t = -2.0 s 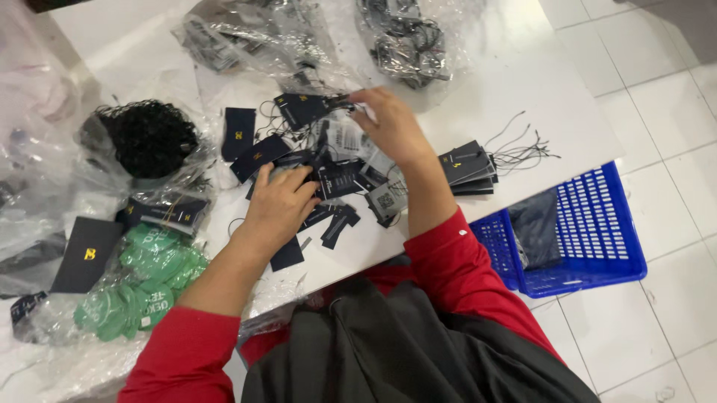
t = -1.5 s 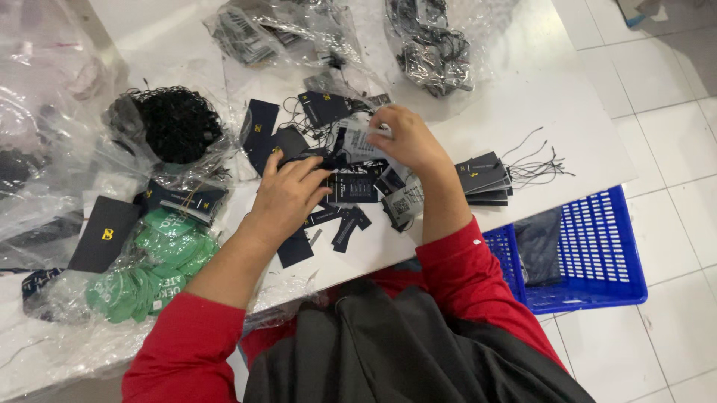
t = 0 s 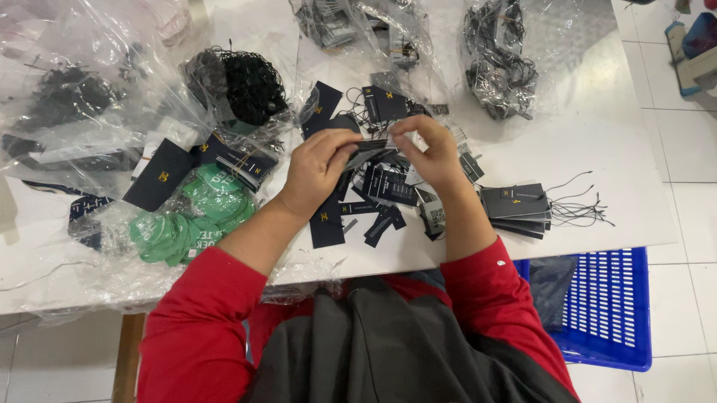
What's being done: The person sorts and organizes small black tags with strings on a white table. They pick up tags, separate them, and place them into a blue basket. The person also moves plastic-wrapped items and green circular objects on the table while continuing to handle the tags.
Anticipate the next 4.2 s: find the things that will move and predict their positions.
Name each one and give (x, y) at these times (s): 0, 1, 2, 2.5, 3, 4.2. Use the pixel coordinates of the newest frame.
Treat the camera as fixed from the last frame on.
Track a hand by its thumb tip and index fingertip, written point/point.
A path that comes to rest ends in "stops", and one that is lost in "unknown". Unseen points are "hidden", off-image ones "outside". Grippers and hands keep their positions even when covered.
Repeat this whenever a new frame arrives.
left hand: (353, 148)/(357, 136) (382, 125)/(376, 75) (329, 101)/(334, 86) (332, 103)/(335, 90) (376, 183)/(390, 124) (392, 209)/(398, 186)
right hand: (400, 137)/(399, 128) (388, 133)/(390, 125) (365, 173)/(366, 139) (389, 135)/(393, 126) (403, 120)/(404, 109) (556, 150)/(567, 139)

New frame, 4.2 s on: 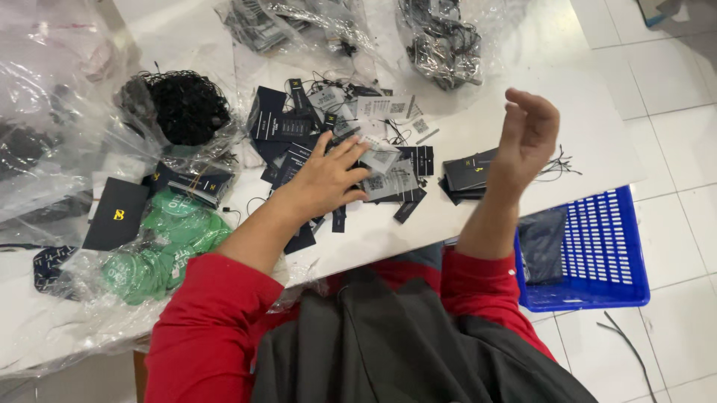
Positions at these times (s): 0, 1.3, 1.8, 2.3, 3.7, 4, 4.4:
stack of black tags with strings: (470, 175) (492, 203) (493, 218) (507, 229) (509, 205) (498, 196) (495, 200)
pile of loose black and grey tags: (342, 154) (362, 135) stops
left hand: (364, 200)/(366, 176) (483, 213)/(500, 183) (486, 221)/(504, 195) (489, 235)/(515, 203) (504, 200)/(510, 191) (489, 192)/(494, 181) (480, 198)/(492, 187)
right hand: (513, 113)/(522, 100) (499, 237)/(495, 221) (495, 230)/(489, 215) (500, 228)/(489, 212) (538, 236)/(543, 227) (563, 238)/(593, 230) (499, 206)/(529, 181)

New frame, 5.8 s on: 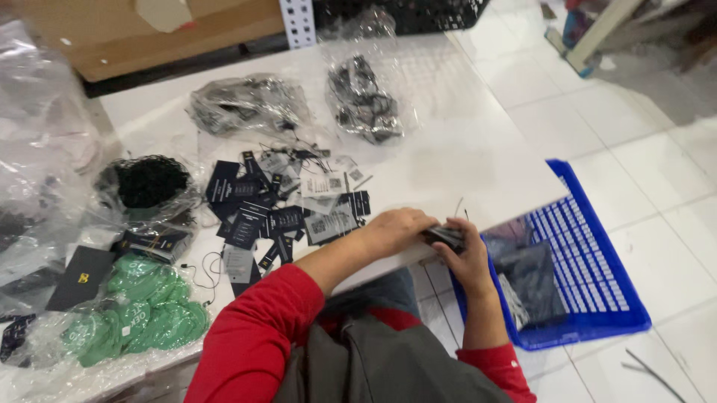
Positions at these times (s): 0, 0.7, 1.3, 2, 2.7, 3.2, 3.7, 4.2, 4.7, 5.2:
stack of black tags with strings: (443, 235) (448, 242) (426, 220) (416, 214) (431, 216) (436, 222) (454, 226) (434, 237) (439, 226) (440, 225)
left hand: (423, 236)/(436, 225) (422, 236)/(427, 234) (418, 226)/(419, 208) (410, 221)/(409, 208) (426, 222)/(418, 218) (432, 230)/(429, 226) (443, 239)/(439, 225) (423, 255)/(414, 241) (278, 289)/(276, 281) (276, 310)/(274, 299)
right hand: (434, 245)/(451, 220) (436, 251)/(447, 232) (454, 252)/(451, 239) (456, 225)/(451, 228) (455, 248)/(462, 192) (478, 224)/(445, 216) (455, 223)/(452, 212) (426, 235)/(418, 220) (438, 213)/(431, 202) (439, 212)/(434, 207)

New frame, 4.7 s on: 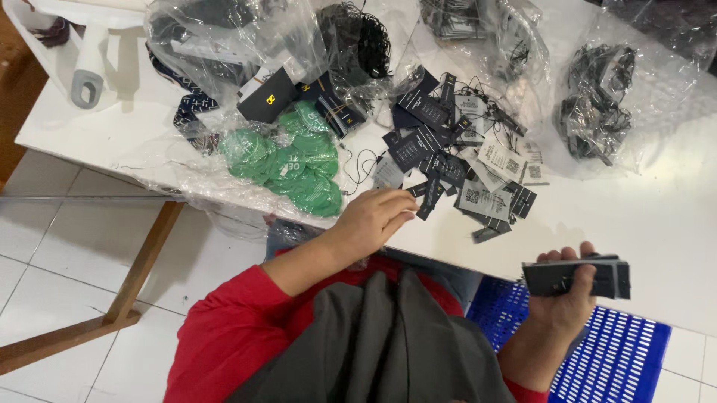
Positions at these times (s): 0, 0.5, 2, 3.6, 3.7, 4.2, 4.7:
stack of black tags with strings: (575, 278) (573, 275) (611, 299) (533, 205) (539, 205) (558, 200) (583, 244)
pile of loose black and grey tags: (459, 146) (459, 146) (466, 146) (448, 167) stops
left hand: (413, 218)/(414, 209) (398, 233)/(401, 221) (452, 215)/(470, 183) (198, 229)/(190, 220) (191, 225)/(184, 216) (245, 202)/(234, 182) (259, 106)/(221, 62)
right hand: (591, 268)/(586, 251) (587, 266)/(582, 257) (634, 292)/(633, 279) (566, 185)/(566, 173) (568, 186)/(569, 174) (574, 191)/(575, 179) (610, 225)/(612, 215)

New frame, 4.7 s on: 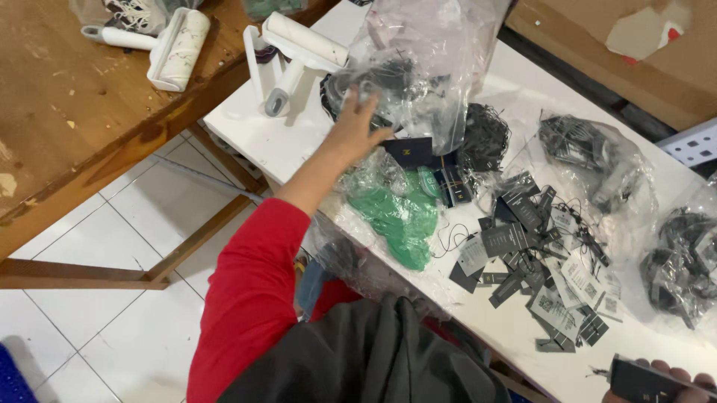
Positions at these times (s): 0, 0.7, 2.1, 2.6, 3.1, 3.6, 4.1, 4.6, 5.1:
stack of black tags with strings: (655, 384) (678, 388) outside outside outside outside outside outside outside
bag of green round tags: (397, 215) (397, 215) (397, 215) (397, 215) (397, 215) (408, 182) (422, 171) (424, 194) (411, 183)
large clear bag of dark tags: (403, 90) (410, 82) (350, 37) (355, 53) (361, 70) (368, 89) stops
left hand: (394, 135)/(380, 91) (372, 103)/(383, 79) outside unknown
right hand: (695, 376)/(698, 367) (704, 390)/(705, 382) outside outside outside outside outside outside outside

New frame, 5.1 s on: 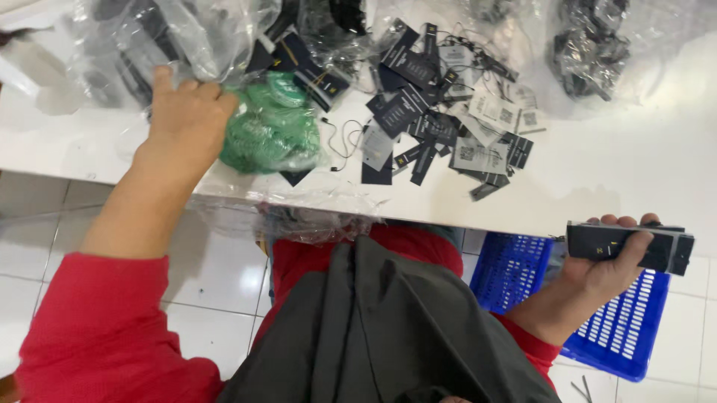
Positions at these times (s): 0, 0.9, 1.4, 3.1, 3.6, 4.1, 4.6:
stack of black tags with strings: (627, 246) (545, 213) (572, 223) (586, 197) stops
bag of green round tags: (267, 129) (390, 129) stops
clear bag of grey tags: (493, 13) (493, 13) (493, 13) hidden outside outside outside
left hand: (219, 117)/(229, 101) (490, 200)/(522, 157) (529, 224)/(555, 180) unknown
right hand: (648, 234)/(654, 223) (537, 201)/(541, 190) (573, 214)/(576, 200) (594, 186)/(596, 174) stops

